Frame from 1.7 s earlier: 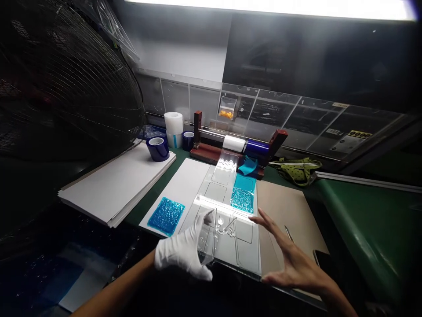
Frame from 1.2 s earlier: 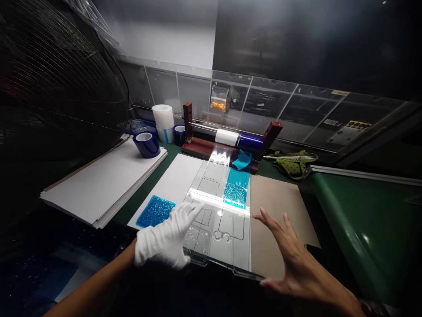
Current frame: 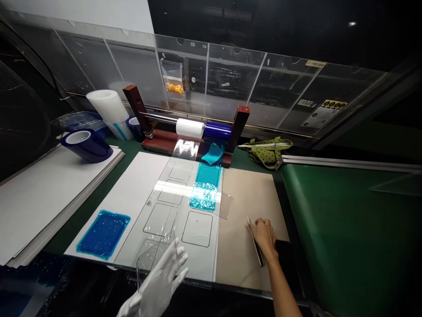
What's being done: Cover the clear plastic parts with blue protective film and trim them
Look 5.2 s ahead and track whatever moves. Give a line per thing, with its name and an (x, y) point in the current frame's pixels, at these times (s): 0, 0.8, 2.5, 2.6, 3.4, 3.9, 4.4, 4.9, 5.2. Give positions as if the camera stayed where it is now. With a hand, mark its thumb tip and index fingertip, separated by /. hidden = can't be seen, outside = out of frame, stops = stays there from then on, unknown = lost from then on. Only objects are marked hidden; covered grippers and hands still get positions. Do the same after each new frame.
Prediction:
clear plastic part: (152, 262) outside (126, 288) (137, 286) (152, 255) (165, 216) (163, 224) stops
clear plastic part: (220, 204) (220, 204) (220, 204) (220, 204) (220, 204) (220, 204) (217, 201) (180, 235) (171, 274)
metal utility knife: (255, 241) outside hidden (242, 248) (243, 245) stops
clear plastic sprue: hidden hidden hidden hidden hidden hidden hidden (193, 229) (173, 288)
left hand: (132, 295)/(174, 241) outside/(126, 308) (78, 291)/(147, 281) (99, 273)/(157, 290) (94, 260)/(139, 260) (62, 282)/(111, 275) (73, 276)/(110, 265) outside/(131, 245) outside/(156, 239)
right hand: (250, 220)/(253, 220) outside unknown

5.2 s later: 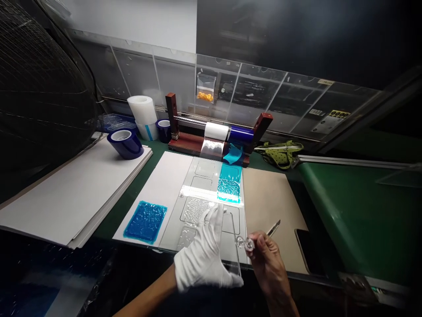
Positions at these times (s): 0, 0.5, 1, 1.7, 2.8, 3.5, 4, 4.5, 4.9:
clear plastic part: (224, 247) (216, 257) (213, 256) (210, 255) (180, 277) hidden hidden (180, 276) outside
metal utility knife: (272, 230) (272, 230) (272, 230) (272, 230) (272, 230) (272, 230) (270, 234) (255, 251) outside
clear plastic sprue: (247, 243) (237, 254) (235, 257) (228, 257) (262, 295) hidden hidden hidden hidden
left hand: (240, 278)/(221, 211) (230, 288)/(227, 228) unknown
right hand: (258, 234)/(248, 236) (242, 247)/(234, 255) (237, 252)/(232, 261) (230, 251)/(226, 260) (269, 288)/(268, 288) (337, 287)/(337, 289) (274, 220)/(278, 223) (254, 246)/(245, 243) outside

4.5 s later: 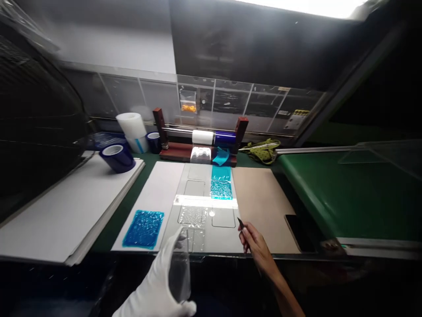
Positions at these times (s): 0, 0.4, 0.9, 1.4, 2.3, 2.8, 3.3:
clear plastic part: (180, 267) (180, 310) outside outside (189, 303) (143, 285) (162, 265)
metal utility knife: (245, 232) (211, 306) outside outside (213, 308) (257, 274) (269, 229)
left hand: (191, 299)/(178, 232) outside/(184, 256) outside/(185, 276) outside/(193, 277) outside/(192, 248) (145, 265)/(169, 238) (170, 257)/(166, 230)
right hand: (243, 227)/(236, 228) outside/(197, 299) outside outside (205, 315)/(201, 307) (255, 278)/(248, 265) (261, 225)/(259, 216)

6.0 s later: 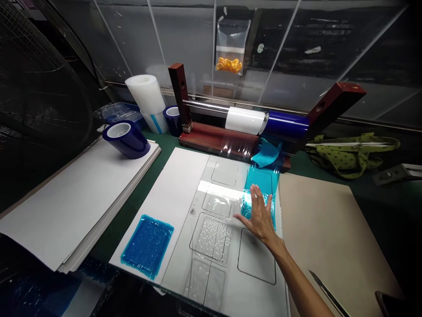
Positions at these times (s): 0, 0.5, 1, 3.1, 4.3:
clear plastic part: (205, 283) (205, 283) (205, 283) (199, 273) (257, 262)
plastic part with blue film: (257, 210) (257, 210) (262, 262) (256, 312) (256, 312)
metal utility knife: (328, 293) (328, 293) (328, 293) (229, 250) outside
blue protective film roll: (288, 126) (288, 126) (297, 132) (287, 126) (287, 126)
right hand: (240, 211)/(252, 189) (278, 186)/(277, 195) (286, 263)/(290, 239) (208, 261)/(209, 265) outside

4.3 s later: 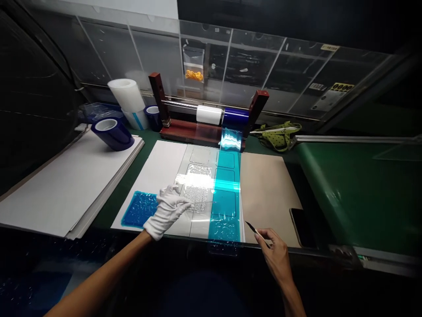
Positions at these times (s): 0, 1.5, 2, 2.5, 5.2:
clear plastic part: (196, 201) (196, 201) (196, 201) hidden (226, 176)
plastic part with blue film: (223, 247) (223, 247) (223, 247) (223, 247) (222, 235)
metal utility knife: (258, 235) (205, 182) (215, 184) (226, 207) (233, 214)
right hand: (257, 233)/(255, 235) (197, 181)/(197, 185) (208, 183)/(207, 188) (219, 202)/(218, 203) (220, 212)/(220, 218)

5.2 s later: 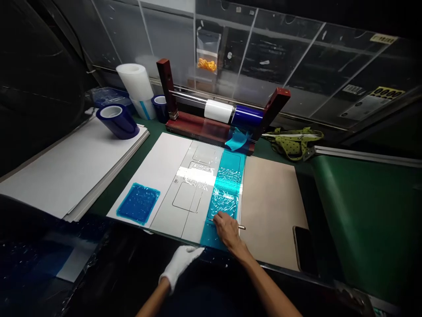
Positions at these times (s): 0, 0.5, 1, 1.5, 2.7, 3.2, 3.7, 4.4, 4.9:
clear plastic part: (224, 203) (224, 203) (224, 203) (224, 203) (224, 203) (224, 203) (224, 203) (210, 240) (141, 205)
plastic part with blue film: (215, 242) (217, 245) (210, 249) (134, 204) (138, 204) stops
metal utility knife: (229, 224) (256, 237) (233, 226) (230, 240) (231, 191) (266, 204) (253, 225) (234, 268) (208, 250)
left hand: (204, 249)/(200, 260) (204, 248)/(203, 256) (197, 257)/(191, 265) (110, 207)/(114, 209) (215, 205)/(212, 193) (215, 205)/(212, 194) (229, 235)/(217, 201) (202, 261)/(188, 221) (116, 198)/(120, 199)
right hand: (216, 219)/(215, 224) (244, 230)/(242, 236) (225, 220)/(222, 219) (227, 238)/(228, 235) (223, 187)/(221, 192) (255, 200)/(252, 203) (245, 217)/(244, 219) (220, 248)/(219, 246) (202, 236)/(205, 229)

